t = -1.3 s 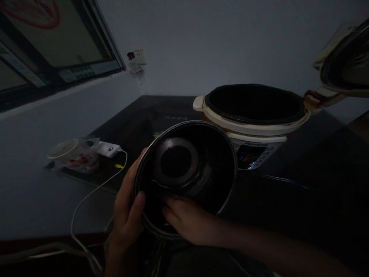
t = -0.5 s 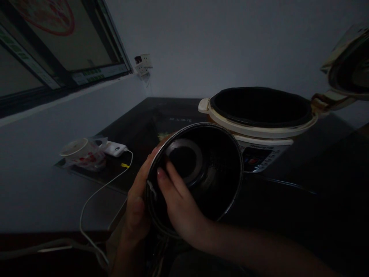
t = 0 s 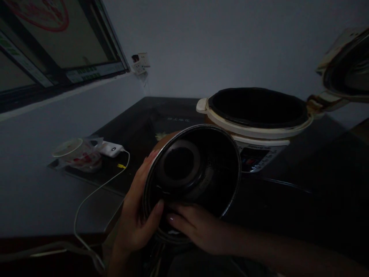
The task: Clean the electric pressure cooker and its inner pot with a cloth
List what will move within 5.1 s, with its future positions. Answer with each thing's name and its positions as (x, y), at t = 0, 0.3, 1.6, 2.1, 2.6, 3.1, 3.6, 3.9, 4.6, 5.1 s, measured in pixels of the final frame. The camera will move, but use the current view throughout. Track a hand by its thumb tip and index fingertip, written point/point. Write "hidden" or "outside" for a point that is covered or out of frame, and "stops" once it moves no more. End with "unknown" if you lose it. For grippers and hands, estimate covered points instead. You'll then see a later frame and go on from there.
black inner pot: (192, 183) (193, 184) (180, 187) (179, 178) (178, 180) (182, 182) (178, 181) (180, 184) (185, 183) (185, 181)
dark cloth with pale edge: (168, 212) (170, 208) (180, 209) (170, 210) (194, 139) (177, 204) (206, 161) (182, 136) (183, 200) (153, 168)
left hand: (164, 196)/(153, 161) (165, 196)/(157, 162) (139, 185)/(135, 161) (142, 176)/(132, 148) (142, 177)/(134, 147) (144, 178)/(139, 146) (141, 176)/(136, 145) (142, 175)/(139, 145) (145, 177)/(142, 145) (142, 172)/(139, 145)
right hand: (164, 217)/(153, 208) (167, 217)/(160, 210) (189, 244)/(177, 213) (170, 218)/(168, 214) (204, 156)/(195, 150) (176, 214)/(177, 212) (215, 170)/(206, 165) (197, 145)/(184, 145) (188, 211)/(182, 208) (153, 159)/(148, 145)

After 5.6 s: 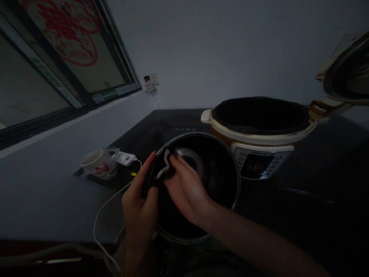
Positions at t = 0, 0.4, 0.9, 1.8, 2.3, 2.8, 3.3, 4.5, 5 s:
dark cloth with pale edge: (165, 167) (158, 183) (201, 149) (185, 212) (200, 149) (194, 145) (205, 142) (170, 193) (201, 147)
left hand: (153, 184)/(151, 156) (154, 185)/(152, 157) (156, 184)/(151, 157) (156, 183)/(154, 156) (159, 181)/(159, 154) (161, 178)/(161, 152) (160, 178)/(160, 151) (161, 173)/(161, 150) (163, 169)/(160, 151)
right hand: (166, 159)/(162, 148) (155, 174)/(153, 160) (209, 142)/(202, 132) (185, 215)/(176, 212) (210, 160)/(199, 155) (209, 159)/(190, 168) (224, 157)/(202, 156) (164, 179)/(151, 178) (216, 135)/(204, 128)

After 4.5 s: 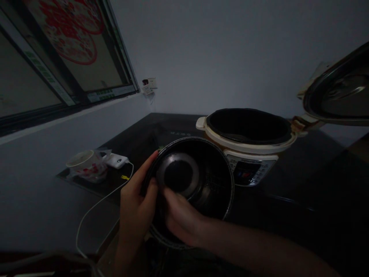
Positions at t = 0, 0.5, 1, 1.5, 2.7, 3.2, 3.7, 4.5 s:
dark cloth with pale edge: (162, 197) (195, 152) (170, 170) (178, 211) (163, 174) (163, 191) (181, 160) (180, 158)
left hand: (154, 177)/(156, 153) (157, 172)/(155, 155) (158, 175)/(156, 157) (153, 177)/(148, 157) (154, 177)/(150, 158) (152, 177)/(149, 157) (152, 178)/(149, 158) (151, 178)/(145, 158)
right hand: (156, 183)/(143, 181) (210, 142)/(199, 134) (173, 158)/(161, 157) (177, 219)/(171, 217) (171, 187)/(160, 179) (177, 207)/(164, 202) (188, 174)/(175, 163) (188, 173)/(176, 162)

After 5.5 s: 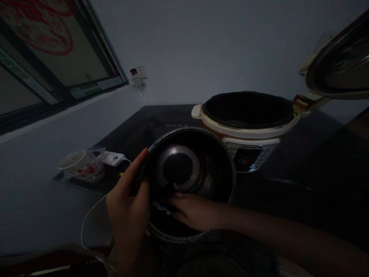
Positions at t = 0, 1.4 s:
dark cloth with pale edge: (165, 201) (190, 173)
right hand: (172, 216)/(158, 203) (196, 201)/(185, 182)

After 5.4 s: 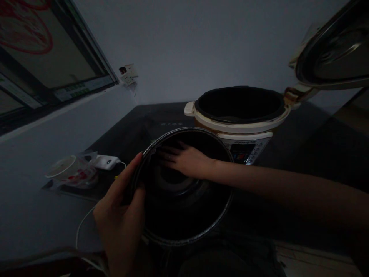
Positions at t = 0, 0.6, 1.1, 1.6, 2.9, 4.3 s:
dark cloth with pale edge: (166, 155) (195, 184) (154, 209) (162, 212) (173, 161) (179, 199)
right hand: (172, 164)/(159, 162) (193, 206)/(194, 192) (150, 218)/(137, 202) (169, 243)/(156, 221) (177, 188)/(167, 165) (182, 216)/(181, 209)

